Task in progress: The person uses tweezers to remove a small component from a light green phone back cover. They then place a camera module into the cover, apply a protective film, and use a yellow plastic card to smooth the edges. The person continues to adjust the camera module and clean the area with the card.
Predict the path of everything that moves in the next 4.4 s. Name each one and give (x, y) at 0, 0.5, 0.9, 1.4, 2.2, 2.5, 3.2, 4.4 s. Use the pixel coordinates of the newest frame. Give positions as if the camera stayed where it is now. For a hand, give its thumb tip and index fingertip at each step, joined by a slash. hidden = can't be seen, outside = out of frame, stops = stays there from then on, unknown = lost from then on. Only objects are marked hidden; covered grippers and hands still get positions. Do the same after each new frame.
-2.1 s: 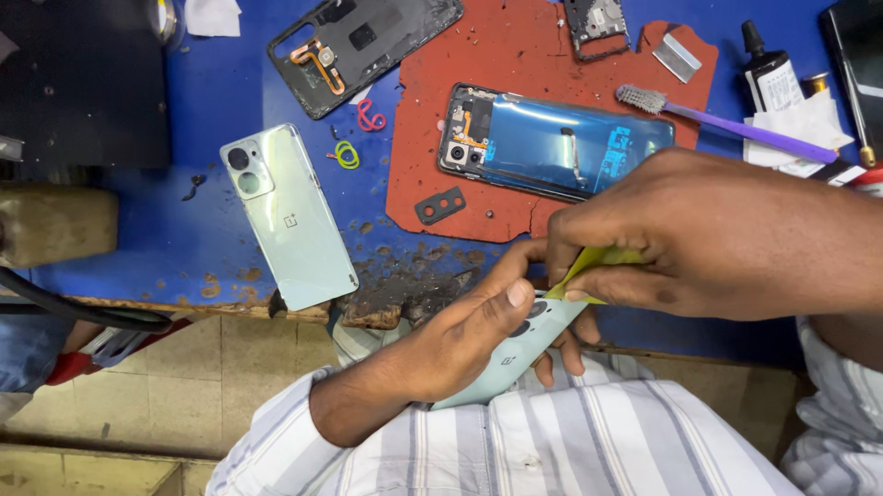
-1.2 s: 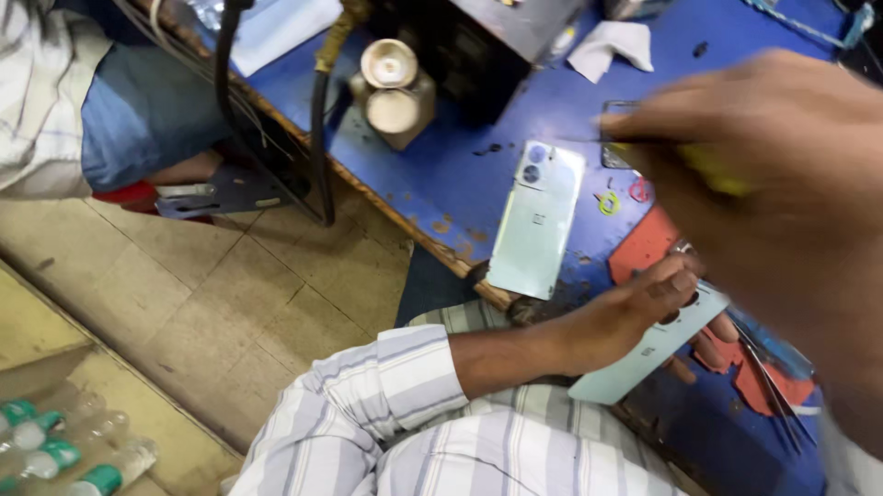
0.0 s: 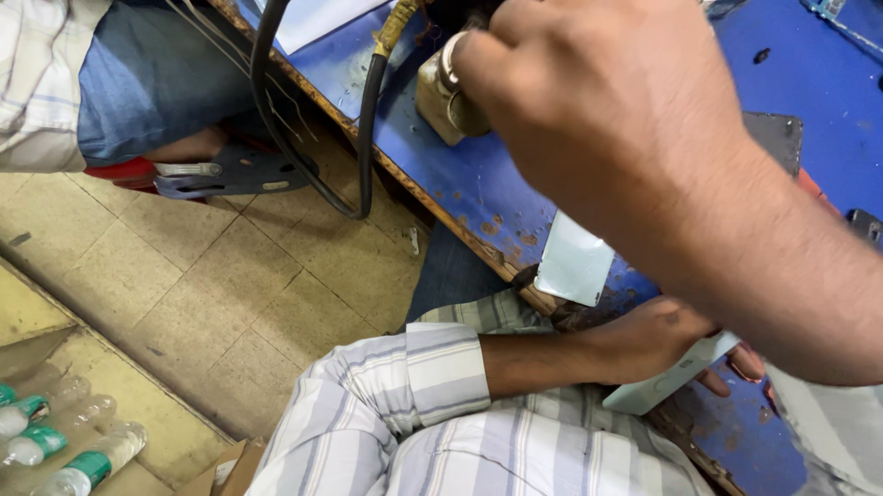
light green phone back cover: (672, 375) (688, 362) (698, 384) (705, 388) stops
yellow plastic card: hidden (808, 146) (835, 349) (810, 352) (792, 356) (796, 359) (800, 358) (804, 362)
left hand: (734, 301)/(764, 332) (725, 290)/(763, 308) (731, 316)/(765, 327) (746, 330)/(757, 335) (736, 329)/(749, 333) (742, 332)/(751, 337) stops
right hand: (523, 82)/(523, 82) (778, 109)/(781, 80) (828, 356)/(810, 316) (803, 365)/(792, 332) (780, 369)/(761, 331) (777, 377)/(763, 330) (774, 375)/(768, 338) (775, 374)/(768, 347)

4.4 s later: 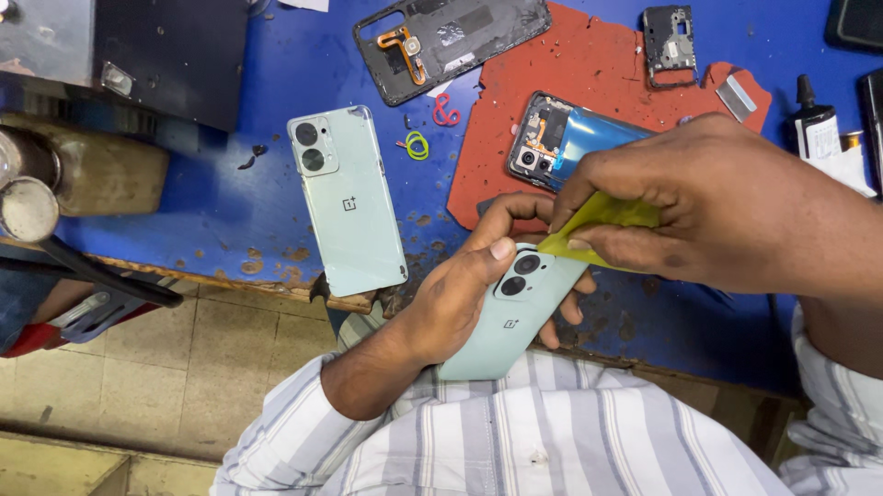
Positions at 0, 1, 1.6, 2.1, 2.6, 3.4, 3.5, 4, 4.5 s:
yellow plastic card: (607, 225) (612, 230) (612, 231) (619, 240) (611, 243) (612, 234) (610, 234) stops

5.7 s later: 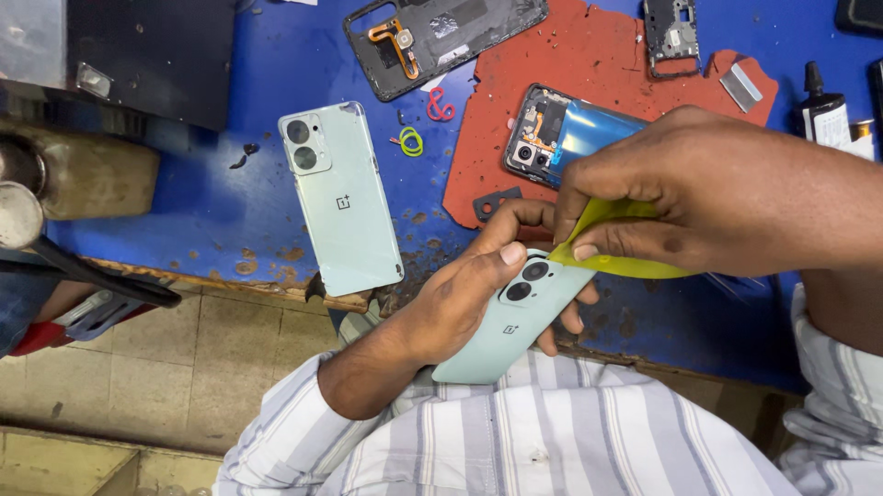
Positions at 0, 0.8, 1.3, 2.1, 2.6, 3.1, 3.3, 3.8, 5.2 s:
yellow plastic card: (621, 237) (607, 248) (587, 241) (598, 249) (591, 249) (590, 244) (606, 260) (595, 254) (611, 267)
left hand: (516, 241)/(564, 231) (493, 228)/(549, 209) (498, 233)/(551, 221) (498, 234)/(548, 222) (496, 233)/(545, 221) (500, 239)/(550, 226) stops
right hand: (587, 261)/(571, 245) (559, 234)/(557, 218) (555, 216)/(559, 200) (566, 243)/(563, 211) (560, 242)/(561, 214) (562, 235)/(564, 199) (572, 256)/(572, 227) (560, 247)/(563, 219) (574, 261)/(571, 246)

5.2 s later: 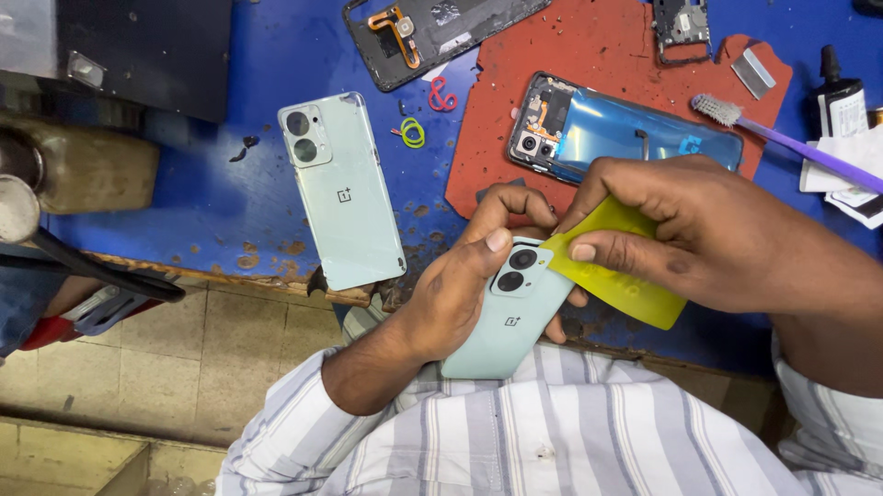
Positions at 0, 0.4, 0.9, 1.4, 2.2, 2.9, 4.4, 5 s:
light green phone back cover: (512, 311) (511, 310) (510, 310) (512, 312) (530, 332) (541, 355) (564, 321) (552, 325)
yellow plastic card: (618, 259) (614, 258) (613, 255) (619, 256) (627, 249) (561, 300) (640, 303) (649, 267)
left hand: (499, 228)/(549, 221) (498, 223)/(546, 217) (495, 223)/(543, 217) (497, 224)/(544, 218) (514, 260)/(587, 241) (582, 367)/(629, 298) (587, 342)/(584, 278) (554, 330)/(545, 263)
right hand: (580, 253)/(576, 238) (580, 251)/(577, 235) (576, 247)/(574, 227) (577, 254)/(571, 230) (600, 261)/(590, 241) (625, 315)/(603, 287) (629, 307)/(612, 284) (615, 285)/(594, 260)

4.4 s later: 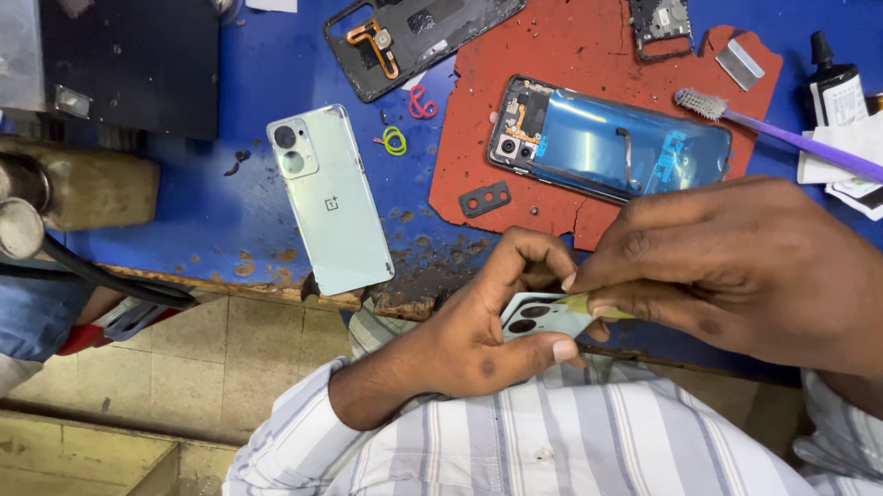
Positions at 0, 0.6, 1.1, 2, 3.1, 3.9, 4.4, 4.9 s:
light green phone back cover: (544, 322) (529, 327) (518, 323) (462, 302) (476, 288) (473, 288) (480, 284) (499, 301)
yellow plastic card: (596, 304) (614, 270) (618, 277) (788, 165) (751, 130) stops
metal tweezers: hidden hidden hidden (690, 250) hidden hidden (720, 269) (700, 287)
left hand: (566, 343)/(564, 279) (533, 331)/(520, 265) (518, 313)/(508, 264) (461, 293)/(425, 244) (481, 280)/(452, 231) (476, 282)/(444, 234) (487, 279)/(457, 228) (500, 299)/(483, 241)
right hand: (601, 308)/(583, 285) (591, 285)/(572, 261) (583, 280)/(570, 246) (749, 110)/(743, 91) (574, 205)/(566, 187) (574, 201)/(574, 189) (706, 272)/(725, 255) (599, 239)/(623, 235)

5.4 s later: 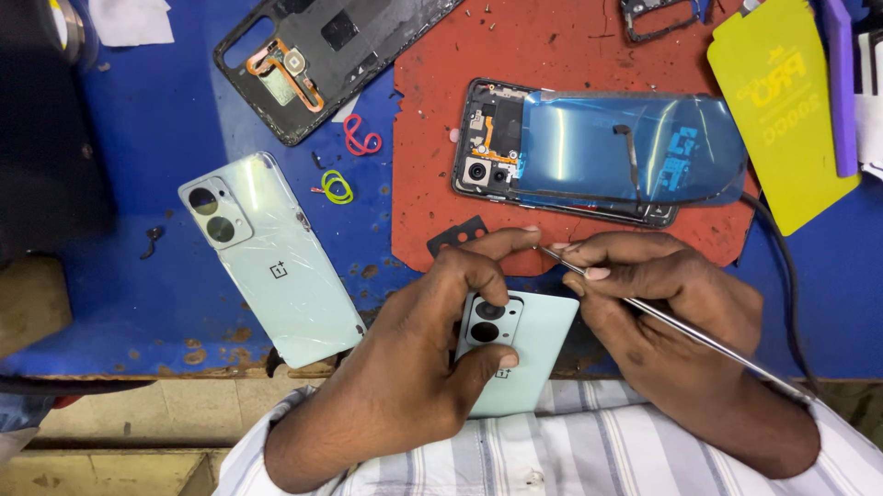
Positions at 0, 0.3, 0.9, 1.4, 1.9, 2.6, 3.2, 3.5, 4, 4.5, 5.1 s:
light green phone back cover: (508, 354) (509, 355) (512, 357) (515, 364) (516, 364) (512, 364) (509, 365) (508, 362) (496, 374) (483, 371) (490, 367)
metal tweezers: (676, 324) (678, 327) (665, 329) (675, 329) (668, 335) (673, 331) (669, 326) (674, 323) (693, 314) (572, 268) (799, 155)
left hand: (513, 353)/(492, 297) (519, 358)/(498, 298) (514, 353)/(488, 292) (515, 361)/(494, 299) (515, 361)/(496, 298) (510, 358)/(488, 301) (509, 362)/(486, 304) (513, 357)/(486, 297) (490, 371)/(446, 311) (482, 359)/(431, 296) (490, 356)/(443, 299)
right hand: (581, 276)/(607, 274) (582, 276)/(606, 273) (577, 283)/(607, 281) (579, 284)/(611, 282) (572, 291)/(601, 284) (570, 285)/(606, 284) (571, 280)/(607, 281) (575, 275)/(610, 274) (612, 247)/(597, 237) (541, 266)/(542, 244) (637, 243)/(631, 214)

